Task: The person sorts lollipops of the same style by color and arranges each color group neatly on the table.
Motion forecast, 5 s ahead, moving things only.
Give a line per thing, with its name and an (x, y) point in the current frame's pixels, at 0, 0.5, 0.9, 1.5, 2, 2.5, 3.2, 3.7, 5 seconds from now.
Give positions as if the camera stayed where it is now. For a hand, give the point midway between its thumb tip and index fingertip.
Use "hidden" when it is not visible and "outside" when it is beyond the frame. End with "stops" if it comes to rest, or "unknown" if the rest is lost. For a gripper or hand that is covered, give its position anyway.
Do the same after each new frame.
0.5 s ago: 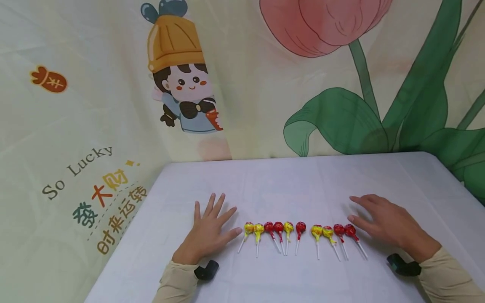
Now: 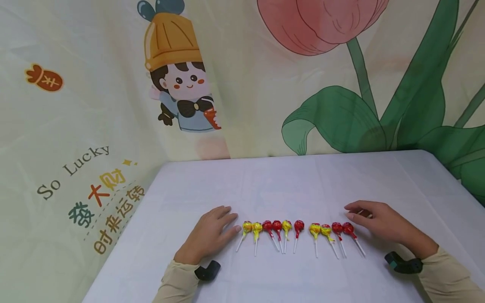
red lollipop: (352, 233) (352, 233) (352, 233) (351, 233) (350, 234) (350, 232) (352, 233) (353, 233) (349, 212)
left hand: (226, 220) (230, 219) (233, 216) (235, 220) stops
right hand: (329, 212) (331, 218) (331, 220) (330, 223) (329, 224) (330, 223) (333, 219) (332, 224) (330, 204)

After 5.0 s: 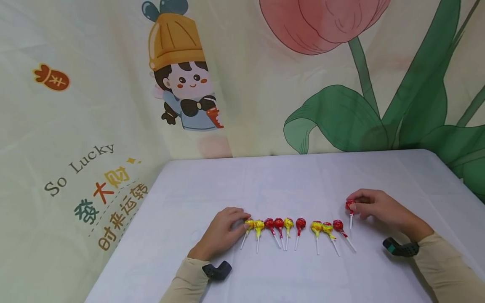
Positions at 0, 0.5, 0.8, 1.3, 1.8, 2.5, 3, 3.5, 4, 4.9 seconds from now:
red lollipop: (351, 210) (343, 200) (338, 195) (333, 188) (329, 185) (313, 181) (306, 181) (298, 181) (292, 180) (282, 180)
right hand: (332, 202) (323, 190) (317, 187) (313, 180) (309, 177) (295, 175) (289, 174) (282, 176) (276, 175) (269, 175)

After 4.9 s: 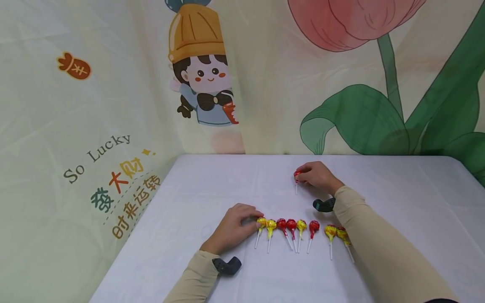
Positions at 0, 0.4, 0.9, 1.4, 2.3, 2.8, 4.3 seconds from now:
right hand: (283, 174) (281, 175) (281, 174) (281, 172) (282, 171) (286, 169) (319, 183)

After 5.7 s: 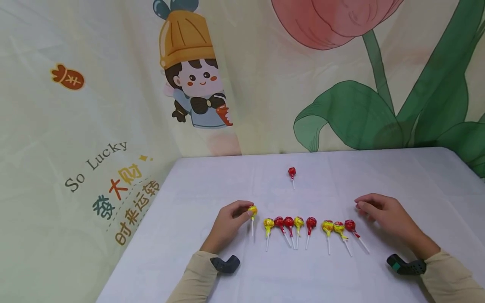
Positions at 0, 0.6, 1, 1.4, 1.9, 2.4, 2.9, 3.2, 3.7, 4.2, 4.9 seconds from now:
yellow lollipop: (252, 216) (258, 205) (268, 199) (276, 195) (284, 194) (291, 193) stops
left hand: (241, 206) (247, 196) (256, 191) (264, 187) (271, 186) (278, 185) (281, 188) stops
right hand: (340, 201) (336, 210) (332, 214) stops

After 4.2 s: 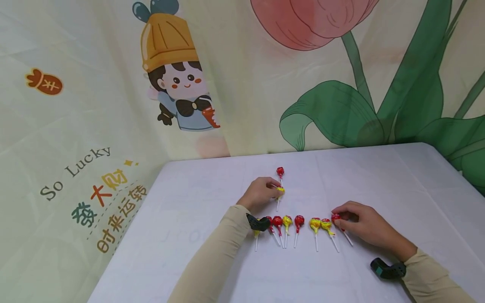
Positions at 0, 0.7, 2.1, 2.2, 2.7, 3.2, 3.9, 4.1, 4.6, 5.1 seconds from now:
red lollipop: (339, 224) (339, 224) (339, 224) (339, 223) (340, 223) (341, 220) (342, 218) stops
left hand: (269, 189) (269, 188) (257, 189) (254, 189) (246, 197) (246, 207) (246, 217) stops
right hand: (317, 216) (318, 216) (317, 216) (317, 217) (319, 215) (320, 212) (321, 209) stops

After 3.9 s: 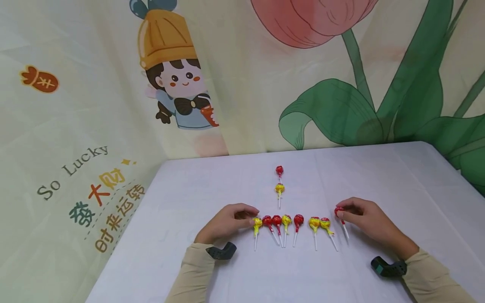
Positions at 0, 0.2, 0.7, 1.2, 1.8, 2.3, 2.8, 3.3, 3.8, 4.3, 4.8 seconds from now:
red lollipop: (341, 218) (342, 218) (343, 217) (343, 214) (337, 204) (327, 196) (318, 191) (316, 185) (311, 182) (309, 178) (302, 178)
right hand: (321, 208) (320, 208) (321, 208) (321, 206) (317, 194) (307, 187) (299, 182) (298, 176) (294, 171) (292, 169) (285, 170)

